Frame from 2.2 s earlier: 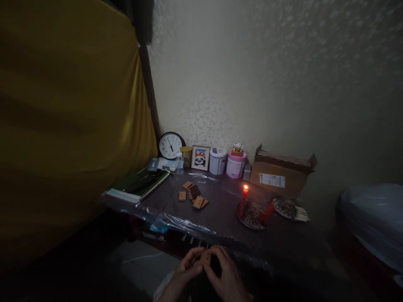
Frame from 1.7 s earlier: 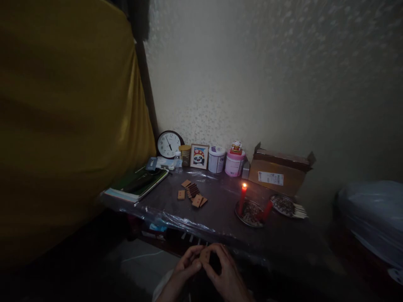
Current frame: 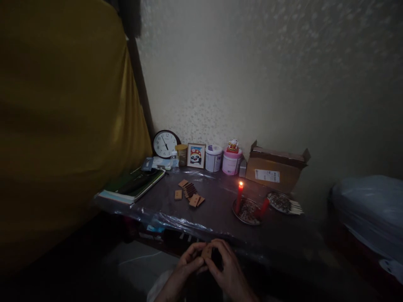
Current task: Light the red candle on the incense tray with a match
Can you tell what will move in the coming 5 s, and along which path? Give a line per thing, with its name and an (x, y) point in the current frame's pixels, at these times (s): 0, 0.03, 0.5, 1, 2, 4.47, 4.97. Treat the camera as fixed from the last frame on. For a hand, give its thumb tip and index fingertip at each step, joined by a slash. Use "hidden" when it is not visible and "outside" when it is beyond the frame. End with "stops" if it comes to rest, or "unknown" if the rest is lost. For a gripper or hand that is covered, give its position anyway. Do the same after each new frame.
left hand: (203, 260)/(205, 247) (203, 260)/(206, 247) (202, 260)/(205, 247) (202, 259)/(205, 246) (195, 251)/(200, 241) unknown

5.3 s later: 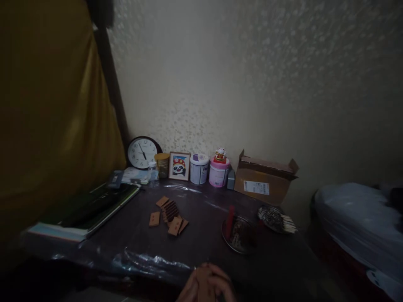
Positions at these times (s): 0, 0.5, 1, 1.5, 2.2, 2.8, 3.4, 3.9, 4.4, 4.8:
small brown matchbox: hidden (198, 282) (196, 283) (197, 283) (197, 294) outside outside outside outside outside

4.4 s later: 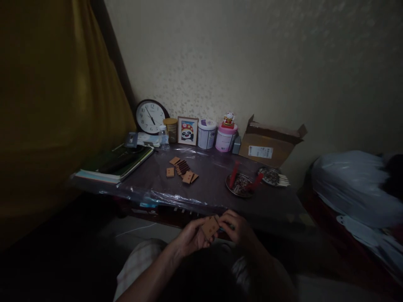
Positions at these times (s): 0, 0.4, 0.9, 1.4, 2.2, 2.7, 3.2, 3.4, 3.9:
small brown matchbox: (210, 227) (210, 228) (210, 229) (208, 216) (207, 211) (208, 211) (207, 209) (206, 210) (200, 225)
wooden match: hidden hidden hidden (222, 210) (215, 206) (216, 204) (224, 200) (227, 201) (224, 207)
left hand: (209, 216)/(218, 224) (209, 217)/(218, 225) (209, 219)/(217, 216) (204, 210)/(210, 201) (202, 206)/(206, 203) (203, 206)/(206, 203) (206, 211)/(205, 201) (203, 210)/(205, 205) (199, 230)/(202, 221)
right hand: (220, 222)/(217, 225) (221, 223)/(219, 227) (223, 223)/(222, 226) (226, 213)/(223, 215) (214, 217)/(211, 215) (216, 216)/(213, 213) (221, 212)/(220, 206) (230, 208)/(226, 204) (233, 207)/(230, 204)

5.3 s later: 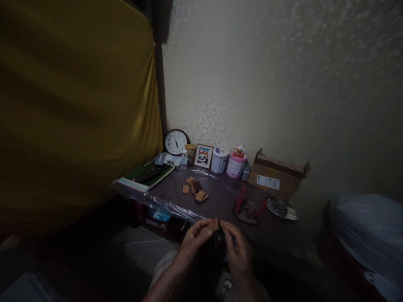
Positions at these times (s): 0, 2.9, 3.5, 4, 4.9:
small brown matchbox: (213, 226) (196, 241) (197, 240) stops
wooden match: (220, 223) hidden (249, 201) (250, 193) (248, 189)
left hand: (211, 230)/(212, 222) (190, 239)/(195, 236) stops

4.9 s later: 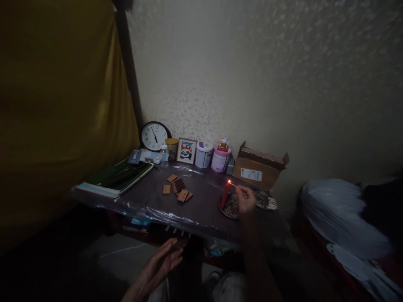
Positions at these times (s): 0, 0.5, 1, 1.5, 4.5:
right hand: (237, 187)/(238, 187) (237, 186)/(238, 187) (237, 187)/(237, 187) (237, 188)/(237, 188) (289, 219)/(287, 219)

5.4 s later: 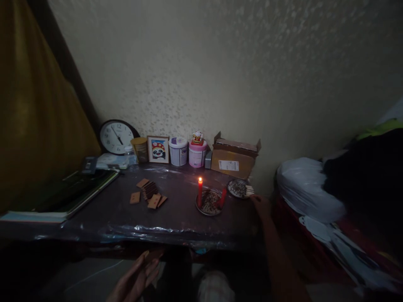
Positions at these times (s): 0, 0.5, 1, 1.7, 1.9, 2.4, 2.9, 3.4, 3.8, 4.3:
small brown matchbox: (154, 255) (154, 255) (155, 255) (156, 260) (159, 261) (158, 265) stops
left hand: (142, 264)/(147, 249) (139, 261)/(149, 247) (145, 257)/(152, 249) (144, 269)/(150, 260) (147, 272)/(152, 263) (149, 272)/(154, 263) (151, 272)/(156, 258) stops
right hand: (251, 194)/(251, 196) (249, 194)/(250, 196) (250, 204)/(245, 205) (170, 245)/(168, 254) (170, 249)/(167, 260) (163, 257)/(161, 265) (160, 265)/(159, 260) (159, 265)/(158, 265) stops

